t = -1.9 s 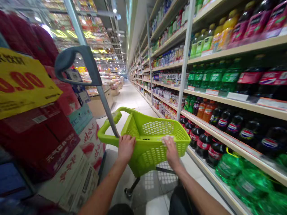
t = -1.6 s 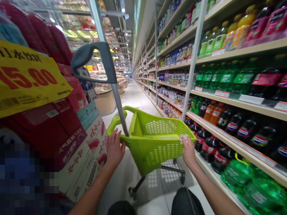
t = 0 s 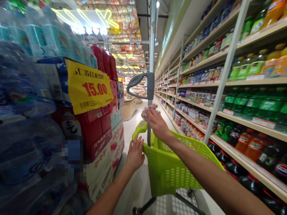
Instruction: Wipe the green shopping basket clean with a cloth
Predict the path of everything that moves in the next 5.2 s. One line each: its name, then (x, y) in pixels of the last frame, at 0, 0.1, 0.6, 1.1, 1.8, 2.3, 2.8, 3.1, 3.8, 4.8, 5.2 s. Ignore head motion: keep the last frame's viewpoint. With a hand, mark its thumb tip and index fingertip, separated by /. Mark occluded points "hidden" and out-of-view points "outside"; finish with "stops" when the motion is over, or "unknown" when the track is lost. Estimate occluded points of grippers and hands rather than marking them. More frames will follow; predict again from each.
small pinkish-white cloth: (148, 112) (149, 111) (153, 166) (157, 173) (174, 162) (188, 172) (200, 183) (206, 178) (223, 172) (197, 181) (189, 177)
left hand: (142, 154)/(144, 140) (142, 154)/(144, 140) (142, 155)/(144, 141) (142, 157)/(144, 143) (162, 170)/(166, 156) (173, 174)/(177, 160) (183, 179)/(186, 166) (189, 183)/(193, 169) (184, 178)/(188, 165) (176, 179)/(180, 166) (169, 179)/(173, 166)
right hand: (152, 126)/(143, 120) (152, 125)/(143, 119) (156, 175)/(148, 169) (159, 178)/(151, 171) (177, 177)/(170, 167) (192, 185)/(184, 173) (205, 192)/(195, 177) (211, 191)/(201, 176) (228, 189)/(221, 174) (203, 192)/(193, 175) (194, 188)/(184, 173)

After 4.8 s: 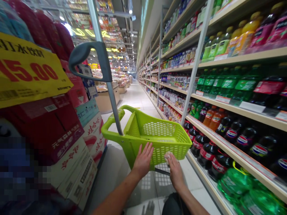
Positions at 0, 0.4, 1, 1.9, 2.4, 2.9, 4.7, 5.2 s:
small pinkish-white cloth: (168, 156) (162, 154) (151, 143) (130, 148) (123, 151) (137, 137) hidden (154, 141)
left hand: (149, 159)/(153, 147) (144, 161)/(147, 148) (136, 160)/(140, 148) (117, 162)/(119, 148) (111, 160)/(112, 146) (119, 149)/(121, 135) (142, 152)/(141, 138) (143, 152)/(141, 139)
right hand: (173, 163)/(165, 152) (166, 162)/(158, 152) (154, 158)/(148, 148) (134, 158)/(125, 151) (127, 156)/(116, 150) (139, 145)/(132, 136) unknown

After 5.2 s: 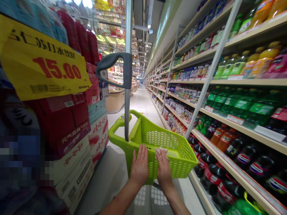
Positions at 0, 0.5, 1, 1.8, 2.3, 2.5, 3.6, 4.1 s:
green shopping basket cart: (153, 150) (153, 150) (153, 150) (153, 150) (153, 150) (156, 153) (160, 149) (158, 149)
small pinkish-white cloth: (161, 153) (147, 149) (131, 142) (124, 117) (135, 163) (133, 156) (146, 147) (153, 148)
left hand: (148, 164)/(147, 149) (136, 159)/(138, 146) (122, 149)/(125, 137) (115, 150)/(118, 135) (117, 152)/(120, 136) (119, 154)/(123, 139) (133, 150)/(136, 140) (140, 155)/(139, 144)
right hand: (165, 164)/(160, 152) (151, 161)/(146, 149) (133, 152)/(128, 142) (129, 129)/(119, 124) (137, 169)/(129, 164) (136, 169)/(128, 162) (148, 155)/(142, 143) (157, 158)/(152, 146)

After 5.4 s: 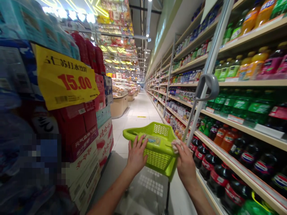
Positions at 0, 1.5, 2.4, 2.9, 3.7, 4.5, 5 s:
small pinkish-white cloth: (176, 145) (165, 142) (152, 143) (155, 144) (155, 143) (153, 139) (149, 138)
left hand: (145, 154)/(147, 139) (168, 150)/(169, 140) (144, 148)/(150, 141) (146, 149)/(152, 144) (149, 148)/(155, 143) (150, 145)/(154, 138) (149, 144)/(152, 137)
right hand: (177, 155)/(170, 144) (175, 146)/(177, 136) (170, 151)/(170, 143) (170, 152)/(169, 144) (176, 152)/(176, 145) stops

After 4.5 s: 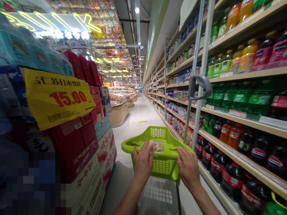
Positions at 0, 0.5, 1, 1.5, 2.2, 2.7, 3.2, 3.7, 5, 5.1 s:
green shopping basket cart: (157, 152) (158, 151) (158, 151) (158, 151) (157, 152) (156, 152) (157, 153) (157, 154) (170, 173) (173, 180)
small pinkish-white cloth: (154, 146) (150, 146) (146, 146) (147, 144) (168, 148) (175, 148) (168, 146) (164, 146) (135, 151) (150, 148)
left hand: (152, 153)/(155, 145) (150, 152)/(153, 144) (147, 152)/(149, 143) (147, 150)/(150, 143) (162, 152)/(166, 145) (170, 152)/(175, 146) (162, 151)/(167, 145) (159, 151)/(164, 144) (132, 154)/(135, 148) (146, 152)/(149, 146)
right hand: (179, 158)/(177, 150) (180, 158)/(178, 149) (181, 159)/(179, 148) (181, 157)/(179, 148) (181, 155)/(178, 148) (182, 153)/(178, 147) (181, 153)/(176, 146) (183, 155)/(177, 147) (204, 167)/(196, 160) (188, 169)/(182, 151)

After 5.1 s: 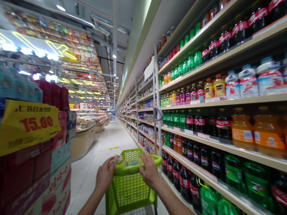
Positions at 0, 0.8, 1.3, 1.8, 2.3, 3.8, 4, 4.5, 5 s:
green shopping basket cart: (132, 178) (125, 181) (122, 182) (122, 181) (121, 184) (127, 183) (128, 180) (128, 179) (129, 178)
small pinkish-white cloth: (116, 159) (148, 163) (136, 167) (138, 164) (150, 160) (134, 166) (135, 164) (138, 165) (136, 163)
left hand: (113, 162)/(116, 158) (116, 172)/(115, 166) (112, 176)/(110, 170) (111, 178)/(109, 171) (111, 179)/(109, 172) (134, 170)/(133, 161) (130, 171)/(133, 161) (138, 169)/(139, 160) (132, 168)/(136, 162)
right hand: (141, 167)/(139, 155) (149, 165)/(143, 160) (140, 170)/(134, 162) (143, 168)/(137, 162) (151, 162)/(147, 163) (134, 177)/(135, 157) (141, 175)/(139, 161) (145, 173)/(140, 157) (148, 168)/(146, 153)

